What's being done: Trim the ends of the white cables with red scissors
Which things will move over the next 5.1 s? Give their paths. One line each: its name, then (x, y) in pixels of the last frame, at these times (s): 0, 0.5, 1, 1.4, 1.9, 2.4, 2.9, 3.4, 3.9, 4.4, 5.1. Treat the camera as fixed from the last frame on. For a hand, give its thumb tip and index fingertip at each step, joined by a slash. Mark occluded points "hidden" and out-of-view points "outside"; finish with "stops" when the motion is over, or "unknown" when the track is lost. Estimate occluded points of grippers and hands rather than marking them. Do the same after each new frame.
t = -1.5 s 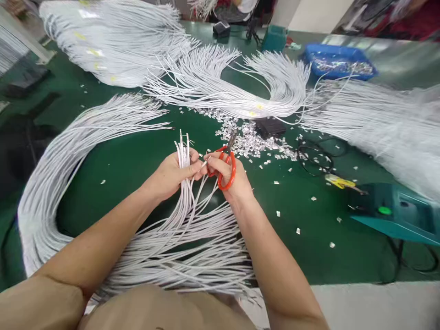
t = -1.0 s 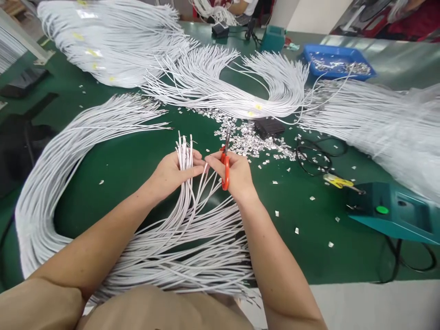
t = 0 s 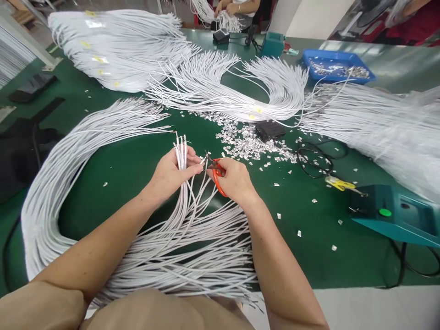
red-handled scissors: (217, 172) (214, 173) (213, 172) (228, 166) (227, 166) (225, 166) (228, 166) (225, 166) (238, 161) (225, 166) (213, 172)
left hand: (203, 167)/(194, 156) (201, 167)/(193, 158) (201, 167)/(192, 159) (203, 168)/(195, 161) (204, 167)/(195, 161) (205, 166)/(190, 164) (205, 170)/(194, 163) (205, 170)/(200, 157) (207, 179)/(202, 165) (205, 167)/(195, 161) (204, 168)/(196, 156)
right hand: (210, 171)/(217, 177) (208, 172)/(215, 178) (206, 170)/(215, 179) (210, 160)/(209, 160) (207, 161)/(211, 166) (210, 155)/(209, 162) (208, 155)/(209, 164) (210, 159)/(209, 162) (224, 148)/(218, 156) (207, 156)/(207, 163) (210, 170)/(215, 177)

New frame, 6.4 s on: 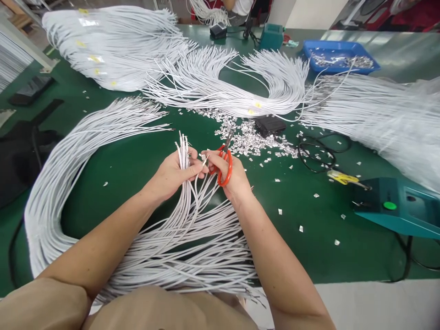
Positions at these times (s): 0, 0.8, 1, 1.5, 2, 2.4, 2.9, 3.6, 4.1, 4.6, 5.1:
red-handled scissors: (225, 161) (229, 162) (218, 167) (222, 165) (209, 174) (209, 174) (208, 173) (217, 166) (230, 160) (229, 167) (235, 168)
bunch of white cables: (186, 190) (186, 190) (187, 190) (181, 190) (178, 193) (179, 192) (180, 192) (180, 194) (180, 194) (182, 192) (186, 199)
left hand: (205, 165)/(194, 160) (200, 171)/(201, 155) (200, 172)/(200, 155) (200, 172)/(186, 163) (199, 171)/(183, 162) (198, 170)/(188, 163) (196, 171)/(184, 165) (198, 172)/(186, 165) (201, 173)/(187, 166) (197, 176)/(200, 156) (209, 183)/(203, 167)
right hand: (207, 153)/(210, 162) (223, 149)/(220, 149) (201, 163)/(204, 166) (201, 158)/(211, 172) (198, 174)/(211, 181) (204, 173)/(212, 179) (203, 173)/(210, 177) (198, 162)/(197, 163) (214, 153)/(215, 155) (212, 163)/(214, 166) (218, 160)/(215, 157)

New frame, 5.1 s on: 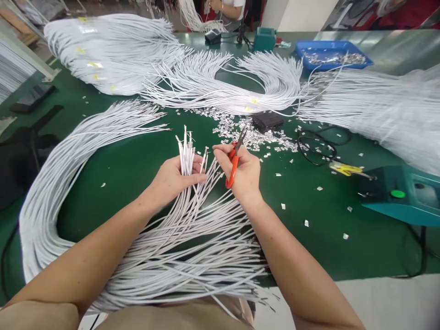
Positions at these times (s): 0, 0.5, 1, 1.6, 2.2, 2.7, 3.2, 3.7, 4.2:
red-handled scissors: (234, 159) (229, 167) (219, 170) (219, 171) (231, 165) (230, 167) (228, 165) (216, 171) (213, 173)
left hand: (208, 177)/(202, 162) (207, 164)/(200, 160) (205, 165)/(202, 162) (205, 165)/(203, 164) (207, 166)/(204, 163) (211, 167)/(203, 162) (207, 166)/(199, 164) (200, 159)/(198, 158) (202, 162)/(199, 161)
right hand: (217, 152)/(214, 150) (209, 159)/(212, 167) (214, 169)/(224, 177) (214, 169)/(223, 177) (213, 160)/(212, 160) (210, 163)/(214, 167) (209, 162)/(210, 165) (207, 168)/(215, 173) (207, 170)/(216, 179)

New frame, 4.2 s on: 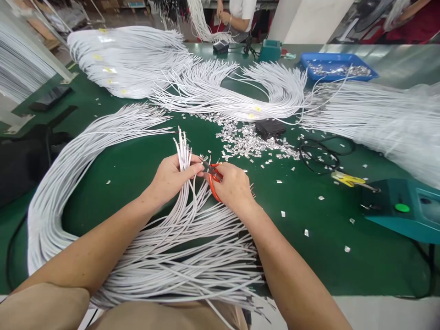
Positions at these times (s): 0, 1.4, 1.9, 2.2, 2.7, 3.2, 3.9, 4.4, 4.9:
red-handled scissors: (214, 176) (230, 170) (241, 162) (220, 169) (221, 169) (235, 166) (223, 173) (233, 168) (215, 175)
left hand: (204, 165)/(201, 164) (205, 170)/(204, 166) (206, 165)/(206, 155) (205, 165)/(206, 151) (205, 166)/(206, 155) (209, 169)/(206, 160) (209, 168)/(204, 165) (211, 173)/(204, 165) (207, 168)/(195, 161)
right hand: (208, 173)/(216, 183) (213, 164)/(211, 163) (225, 154)/(225, 158) (217, 167)/(217, 173) (221, 166)/(221, 172) (220, 158)/(216, 157) (211, 168)/(212, 172) (214, 160)/(213, 166) (211, 173)/(218, 182)

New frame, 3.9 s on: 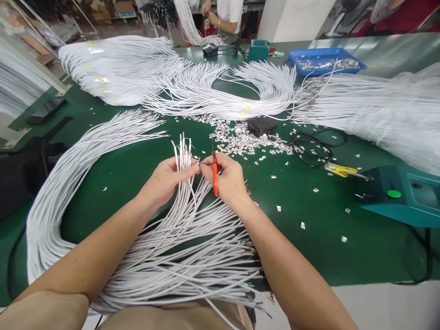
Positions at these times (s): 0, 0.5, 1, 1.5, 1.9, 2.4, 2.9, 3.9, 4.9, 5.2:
red-handled scissors: (215, 171) (223, 165) (208, 174) (209, 174) (222, 166) (232, 161) (219, 168) (213, 173) (221, 167) (220, 167)
left hand: (200, 167)/(196, 165) (202, 172)/(196, 165) (199, 167)/(187, 162) (196, 166)/(186, 161) (200, 170)/(190, 165) (203, 174)/(195, 170) (201, 180)/(198, 158) (200, 173)/(189, 162) (202, 174)/(191, 163) (202, 173)/(192, 164)
right hand: (203, 167)/(204, 170) (204, 158)/(204, 164) (204, 172)/(212, 181) (207, 173)/(213, 181) (203, 162)/(202, 162) (220, 155)/(220, 159) (203, 165)/(201, 166) (209, 173)/(215, 179) (205, 165)/(204, 166) (202, 165)/(202, 166)

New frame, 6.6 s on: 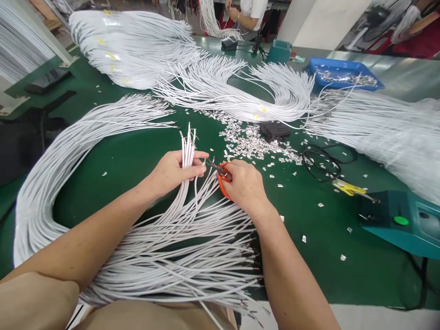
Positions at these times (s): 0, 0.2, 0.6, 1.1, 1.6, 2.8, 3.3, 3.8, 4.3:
red-handled scissors: (223, 175) (221, 174) (228, 170) (248, 163) (235, 170) (217, 174) (235, 170) (232, 171) (243, 165)
left hand: (208, 168)/(207, 157) (208, 168)/(207, 157) (209, 170)/(208, 156) (206, 165)/(206, 156) (213, 170)/(209, 168) (209, 165)/(196, 166) (207, 169)/(200, 170) (211, 168)/(197, 167) (209, 166)/(211, 151)
right hand: (224, 174)/(226, 180) (224, 172)/(227, 178) (214, 166)/(220, 173) (231, 153)/(231, 155) (215, 162)/(214, 160) (213, 172)/(219, 183) (217, 162)/(215, 162) (214, 164)/(215, 166) (232, 154)/(232, 158)

